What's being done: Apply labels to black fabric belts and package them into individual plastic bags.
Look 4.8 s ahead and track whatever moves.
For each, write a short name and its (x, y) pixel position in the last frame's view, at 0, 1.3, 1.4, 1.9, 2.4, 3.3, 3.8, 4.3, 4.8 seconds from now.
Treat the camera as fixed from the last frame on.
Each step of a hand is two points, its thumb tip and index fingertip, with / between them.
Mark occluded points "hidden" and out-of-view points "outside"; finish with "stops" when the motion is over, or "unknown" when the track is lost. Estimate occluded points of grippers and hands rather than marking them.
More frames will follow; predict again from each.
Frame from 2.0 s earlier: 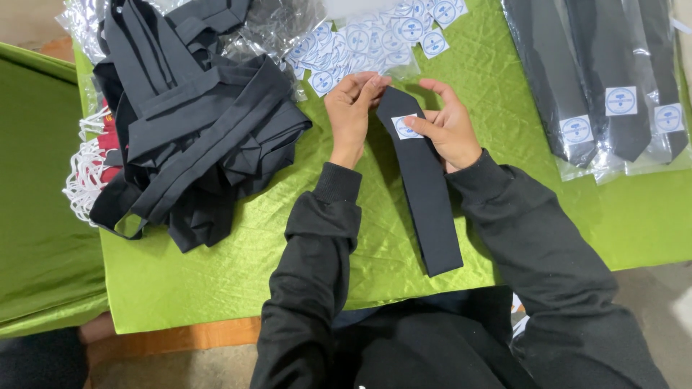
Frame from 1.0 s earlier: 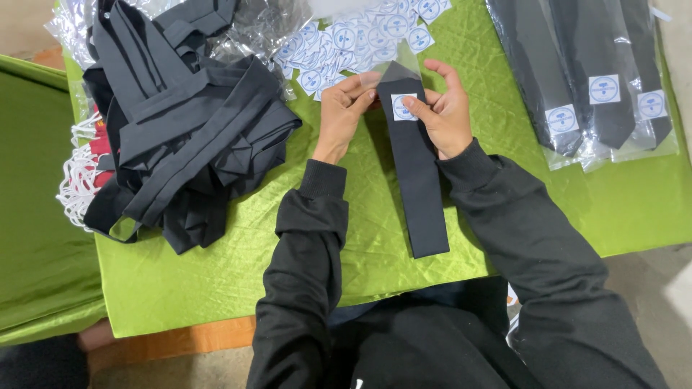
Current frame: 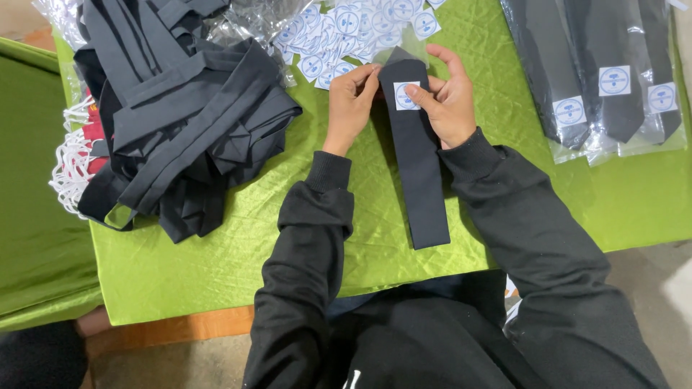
folded black fabric tie: (417, 149) (413, 149) (413, 149) (413, 147) (412, 144) (411, 143) (410, 138) stops
white square label with blue logo: (408, 96) (399, 100) (396, 104) (400, 93) (397, 90) stops
left hand: (378, 71)/(388, 73) (385, 77)/(381, 56) (367, 65)/(374, 51) (379, 71)/(383, 60) (390, 78)/(371, 50) (378, 71)/(371, 60) (389, 78)/(361, 47) stops
right hand: (407, 86)/(428, 49) (396, 87)/(419, 47) (395, 90)/(415, 44) (400, 82)/(416, 48) (410, 104)/(428, 56) (394, 95)/(406, 84) (405, 96)/(425, 63) (399, 100)/(423, 61) (400, 102)/(418, 61)

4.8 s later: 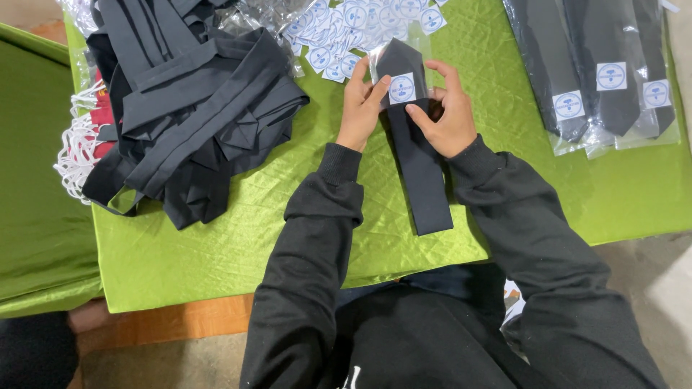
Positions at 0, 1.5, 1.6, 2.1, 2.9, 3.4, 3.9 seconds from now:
clear plastic sleeve bag: (387, 32) (398, 41) (397, 41) (397, 41) (396, 42) (393, 42) (400, 43)
left hand: (387, 77)/(367, 54) (392, 78)/(387, 61) (391, 78)/(386, 60) (398, 85)/(390, 66) (391, 77)/(391, 94) (390, 77)/(398, 71) (394, 79)/(398, 81)

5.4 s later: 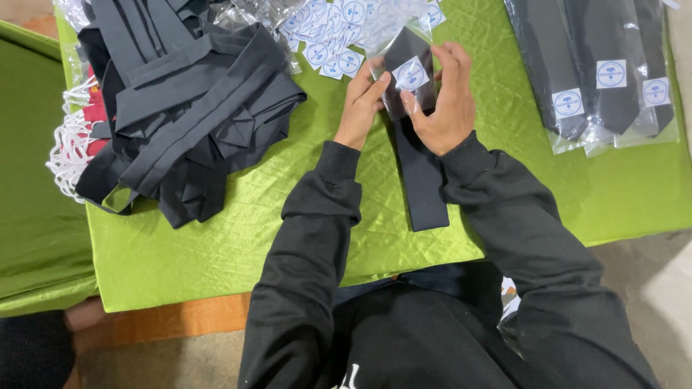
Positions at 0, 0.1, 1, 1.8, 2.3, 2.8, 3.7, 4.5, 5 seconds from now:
white square label with blue logo: (410, 75) (409, 76) (403, 87) (410, 79) (410, 81) (421, 82) (392, 93) (407, 84) (413, 82)
clear plastic sleeve bag: (395, 39) (394, 39) (401, 42) (407, 45) (405, 46) (413, 45) (389, 46) (396, 45) (403, 39)
left hand: (388, 73)/(391, 62) (389, 74)/(392, 57) (399, 76)/(396, 50) (393, 77)/(393, 54) (393, 74)/(399, 56) (405, 83)/(412, 71) (375, 67)/(366, 46) (391, 70)/(387, 44) (402, 82)/(378, 46)
right hand: (404, 90)/(433, 50) (404, 91)/(433, 50) (397, 104)/(433, 50) (410, 95)/(434, 53) (401, 101)/(429, 55) (424, 88)/(434, 56) (404, 115)/(405, 102) (395, 144)/(397, 95) (427, 124)/(453, 88)

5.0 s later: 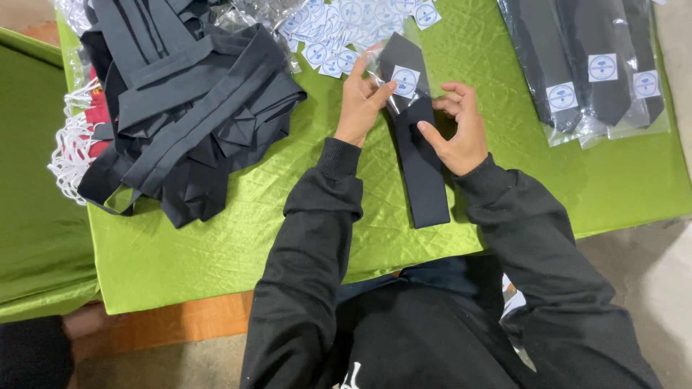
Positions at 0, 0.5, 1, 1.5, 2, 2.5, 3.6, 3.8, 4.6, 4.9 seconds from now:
folded black fabric tie: (415, 132) (414, 130) (411, 133) (408, 135) (408, 135) (409, 135) (393, 88) (391, 82) (385, 54) (382, 50)
white square label with blue logo: (404, 82) (401, 82) (407, 79) (403, 81) (403, 80) (398, 82) (380, 31) (375, 23) (373, 4) (367, 4)
left hand: (394, 83)/(370, 49) (382, 69)/(372, 50) (387, 70)/(387, 46) (385, 70)/(382, 49) (385, 70)/(379, 49) (372, 68)/(369, 52) (378, 71)/(359, 56) stops
right hand: (419, 123)/(443, 87) (411, 126)/(414, 96) (410, 122)/(407, 89) (404, 124)/(415, 84) (404, 133)/(410, 96) (413, 135)/(440, 90) (406, 126)/(430, 71) (407, 127)/(429, 75) (402, 140)/(406, 122) (400, 142)/(404, 117)

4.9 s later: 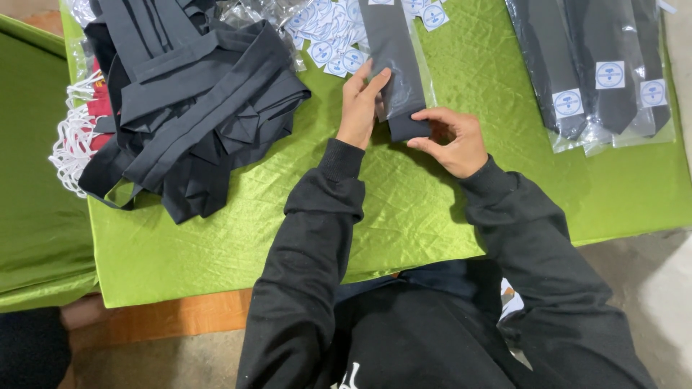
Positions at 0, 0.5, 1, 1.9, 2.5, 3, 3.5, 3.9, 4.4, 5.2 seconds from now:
folded black fabric tie: (394, 49) (398, 42) (398, 49) (405, 83) (375, 76) (409, 142) (405, 132) (416, 155) (392, 110) (560, 53)
white square label with blue logo: (381, 1) outside outside (464, 68) (430, 100) (429, 200) (411, 194) (413, 215) (414, 172) (562, 93)
clear plastic sleeve bag: (394, 45) (398, 42) (399, 47) (413, 77) (381, 77) (413, 143) (407, 133) (416, 156) (397, 112) (562, 55)
left hand: (387, 71)/(370, 58) (396, 84)/(387, 64) (404, 109)/(388, 72) (330, 90)/(318, 56) (292, 77)/(282, 49) (376, 92)/(370, 65) (382, 93)/(376, 75) (401, 117)/(399, 89) (362, 85)/(351, 58) (382, 91)/(380, 73)
right hand: (409, 142)/(414, 117) (413, 122)/(428, 99) (407, 133)/(414, 123) (493, 45)/(517, 12) (460, 81)/(469, 79) (400, 106)/(426, 117) (425, 76)/(438, 105) (442, 65)/(439, 95) (407, 102)/(405, 87) (601, 11)/(595, 25)

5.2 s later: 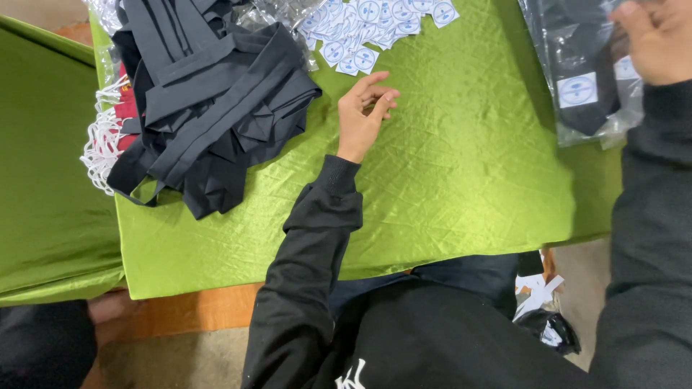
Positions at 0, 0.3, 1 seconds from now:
folded black fabric tie: (575, 49) (621, 39) (597, 37)
white square label with blue logo: (577, 90) (617, 79) (590, 79)
clear plastic sleeve bag: (577, 51) (621, 43) (597, 39)
left hand: (391, 92)/(388, 74) (396, 95)/(396, 78) (401, 97)/(402, 82)
right hand: (617, 5)/(612, 19) (629, 28)/outside (569, 66)/(583, 28)

